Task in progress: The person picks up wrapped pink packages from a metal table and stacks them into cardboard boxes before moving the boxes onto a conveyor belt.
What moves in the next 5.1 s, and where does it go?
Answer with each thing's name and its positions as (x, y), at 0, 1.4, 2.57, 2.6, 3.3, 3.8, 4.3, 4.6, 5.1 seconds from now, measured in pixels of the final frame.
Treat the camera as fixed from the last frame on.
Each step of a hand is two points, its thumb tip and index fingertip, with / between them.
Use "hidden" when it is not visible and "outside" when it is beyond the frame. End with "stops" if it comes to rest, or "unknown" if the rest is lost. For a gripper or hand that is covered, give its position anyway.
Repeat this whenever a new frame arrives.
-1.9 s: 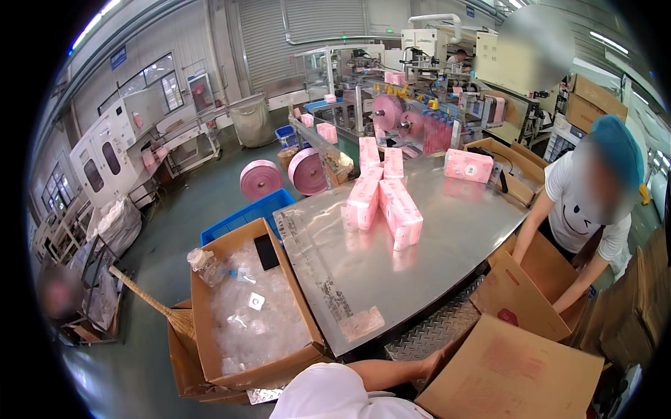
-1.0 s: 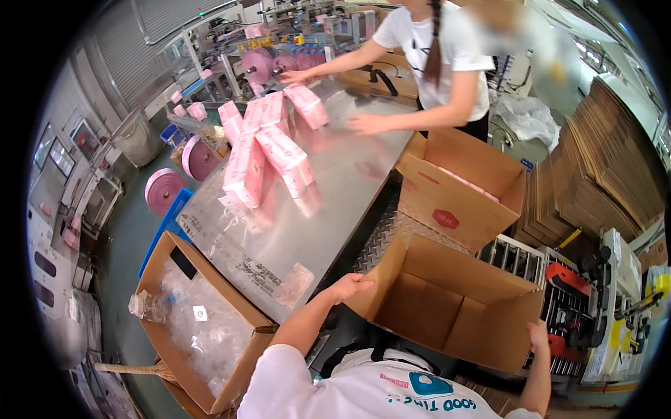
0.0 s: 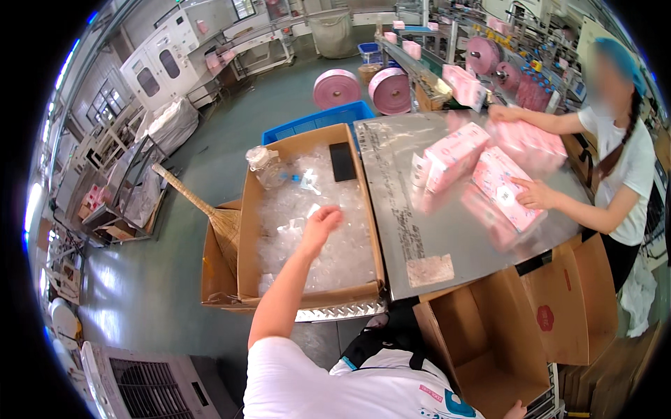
cardboard box: (484, 346) (484, 348) (486, 348) (487, 349) (519, 207) stops
pink wrapped package: hidden (461, 155) (461, 155) (461, 155) (432, 110) (444, 118) (418, 121) (418, 121) (400, 148)
pink wrapped package: hidden (480, 119) (480, 119) (480, 119) (480, 119) (465, 142) (431, 168) (431, 168) (419, 176)
pink wrapped package: hidden (524, 173) (524, 173) (524, 173) (523, 164) (488, 138) (464, 155) (464, 155) (452, 179)
pair of pink wrapped packages: hidden hidden hidden hidden (463, 75) (463, 75) (477, 109) (490, 125) (493, 169)
small clear plastic bag: (318, 215) (476, 283) hidden hidden hidden hidden hidden hidden hidden
left hand: (340, 215)/(339, 209) (482, 276)/(484, 279) (450, 258)/(453, 241) (453, 245)/(456, 227) (435, 123)/(429, 104) (450, 146)/(444, 126) (473, 125)/(459, 114) (501, 164)/(493, 146) (395, 151)/(393, 164)
right hand: (520, 399)/(519, 406) (514, 401)/(513, 404) (517, 401)/(529, 399) (519, 400)/(534, 397) (531, 186)/(546, 168) (480, 168)/(491, 148) (486, 117)/(499, 107) (505, 147)/(520, 135) (504, 177)/(502, 188)

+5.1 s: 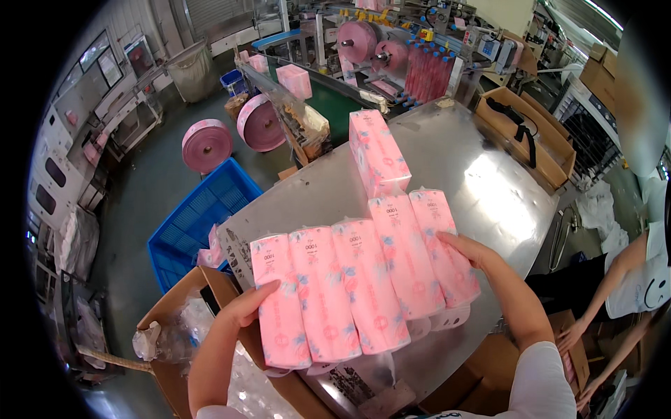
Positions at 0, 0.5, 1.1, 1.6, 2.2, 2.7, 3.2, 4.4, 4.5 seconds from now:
pink wrapped package: (279, 302) (277, 324) (490, 379) (482, 369) (468, 368) (429, 383) (449, 374) hidden hidden
pink wrapped package: (324, 295) (336, 310) (502, 388) (460, 401) (471, 377) (438, 393) (458, 386) hidden hidden
pink wrapped package: (370, 286) (403, 313) (529, 404) (480, 416) (481, 397) (477, 412) (482, 395) hidden hidden
pair of pink wrapped packages: (426, 251) (487, 315) outside outside (492, 414) (502, 411) (499, 412) hidden hidden
pink wrapped package: (379, 154) (379, 154) (379, 154) (379, 154) (379, 154) (379, 154) (379, 154) (468, 265) (467, 268)
pink wrapped package: hidden hidden hidden hidden hidden (464, 191) (464, 191) (392, 326) (405, 311)
left hand: (277, 283)/(283, 286) (265, 313)/(279, 299) (466, 365)/(464, 363) (454, 408)/(476, 386) (470, 390)/(478, 364) (459, 370)/(459, 360) (456, 403)/(452, 397) (366, 332)/(387, 304) (396, 297)/(416, 289)
right hand: (440, 237)/(437, 241) (475, 355)/(477, 327) outside outside (498, 395)/(499, 389) outside/(492, 407) (475, 411)/(492, 394) (482, 252)/(478, 246) (477, 256)/(474, 252)

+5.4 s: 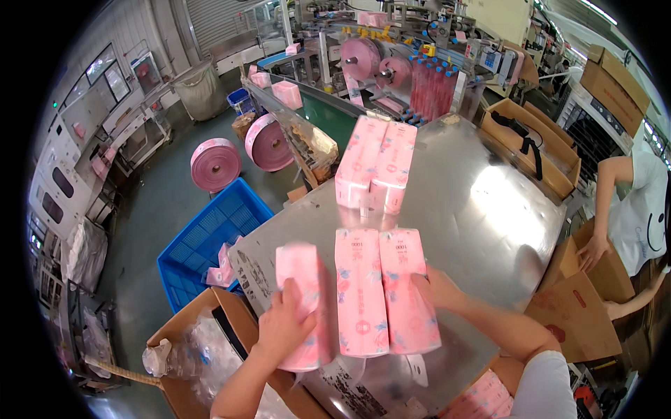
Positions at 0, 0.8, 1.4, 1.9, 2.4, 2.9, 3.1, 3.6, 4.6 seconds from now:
cardboard box: (484, 393) (484, 393) (484, 393) (484, 393) (484, 393) (484, 393) (484, 393) outside outside
pink wrapped package: (409, 291) (405, 287) (401, 304) outside outside (505, 418) outside (496, 418) outside
pink wrapped package: (361, 291) (361, 291) (354, 305) (518, 403) (512, 410) (496, 406) (480, 407) (486, 407) outside
pink wrapped package: (300, 306) (311, 289) (306, 303) (491, 381) (500, 393) (482, 387) (465, 391) (475, 394) hidden
pair of pink wrapped packages: (376, 164) (450, 229) (466, 304) outside outside outside outside outside outside
left hand: (318, 320)/(291, 285) (463, 296)/(438, 285) (309, 296)/(317, 298) (464, 417)/(472, 402) (491, 407)/(515, 384) (485, 409)/(507, 391) (489, 396)/(503, 376) (450, 412)/(446, 401) outside/(529, 412)
right hand: (412, 284)/(413, 275) (472, 251)/(487, 213) (483, 286)/(468, 292) outside outside outside outside/(529, 410) outside outside

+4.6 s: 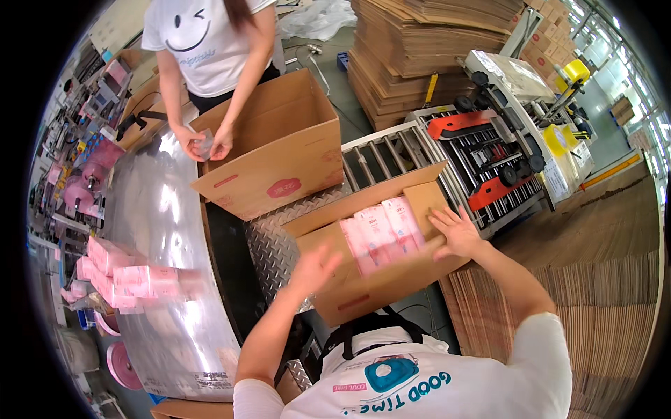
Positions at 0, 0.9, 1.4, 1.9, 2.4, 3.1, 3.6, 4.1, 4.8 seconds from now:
cardboard box: (375, 246) (448, 154) (491, 128) (510, 148) (510, 148) (510, 148) hidden hidden hidden
cardboard box: hidden hidden hidden hidden hidden (573, 291) (349, 262) (321, 297) (340, 246)
left hand: (341, 257)/(332, 243) (383, 196)/(353, 187) (415, 149)/(406, 152) (376, 252)/(367, 253) (333, 292)/(328, 285) (318, 260)/(317, 251) (255, 273)/(230, 272) (313, 344)/(308, 332) (360, 293)/(355, 290)
right hand: (436, 261)/(431, 217) (442, 172)/(447, 155) (483, 146)/(484, 140) (636, 243)/(636, 242) (653, 255)/(656, 246) unknown

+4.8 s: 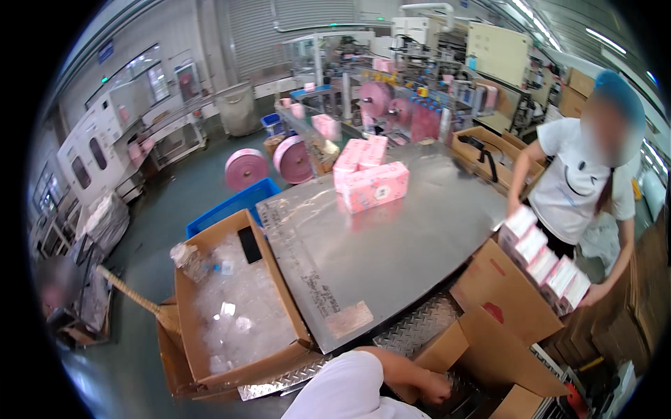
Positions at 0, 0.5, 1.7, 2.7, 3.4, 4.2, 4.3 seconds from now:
cardboard box: (488, 372) (462, 376) (472, 374) (436, 359) (448, 352) (451, 358) (451, 358)
left hand: (438, 402)/(437, 397) (500, 337)/(491, 326) (426, 353)/(419, 347) (351, 359)/(349, 370) (240, 328)/(221, 334) (259, 314)/(247, 303) (267, 317)/(256, 306)
right hand: outside (531, 410)/(545, 403) (514, 402)/(536, 383) (489, 402)/(489, 400) (505, 395)/(505, 397) (506, 398)/(505, 404) (506, 398)/(506, 403)

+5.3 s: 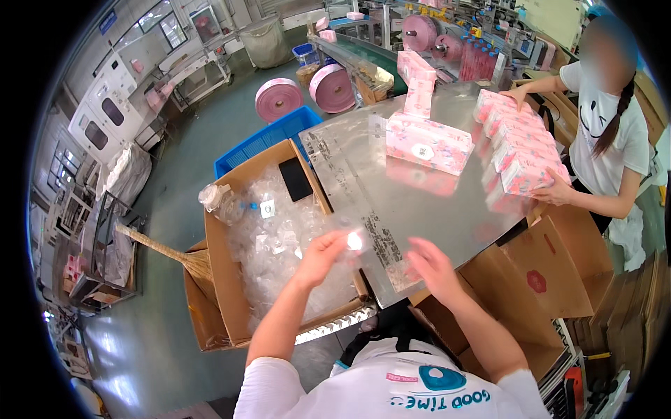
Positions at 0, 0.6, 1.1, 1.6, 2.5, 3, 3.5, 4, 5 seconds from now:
pink wrapped package: hidden (424, 105) (424, 105) (424, 105) (415, 124) (352, 119) (344, 118) (329, 138) (488, 269)
pink wrapped package: (428, 144) (428, 144) (428, 144) (428, 144) (430, 142) (381, 125) (371, 107) (371, 107) (527, 291)
pink wrapped package: hidden hidden hidden (420, 51) (420, 51) (420, 51) (398, 112) (389, 149) (530, 330)
pink wrapped package: hidden (451, 87) (451, 87) (451, 87) (451, 87) (456, 100) (432, 150) (423, 172) (534, 360)
pink wrapped package: hidden hidden hidden hidden (380, 37) (380, 37) (380, 37) (439, 106) (590, 321)
small clear plastic bag: (353, 243) (360, 249) (392, 250) hidden hidden hidden hidden hidden hidden
left hand: (346, 240)/(356, 237) (331, 226)/(345, 236) (378, 219)/(391, 231) (288, 273)/(266, 265) (405, 148)/(401, 124) (382, 126)/(373, 96) (408, 146)/(402, 125) (335, 133)/(328, 141) (470, 286)/(477, 281)
right hand: (416, 259)/(414, 245) (371, 241)/(369, 243) (402, 244)/(401, 240) (486, 348)/(485, 348) (441, 148)/(440, 155) (464, 108)/(472, 89) (437, 152)/(444, 131) (445, 126)/(456, 105) (539, 381)/(546, 369)

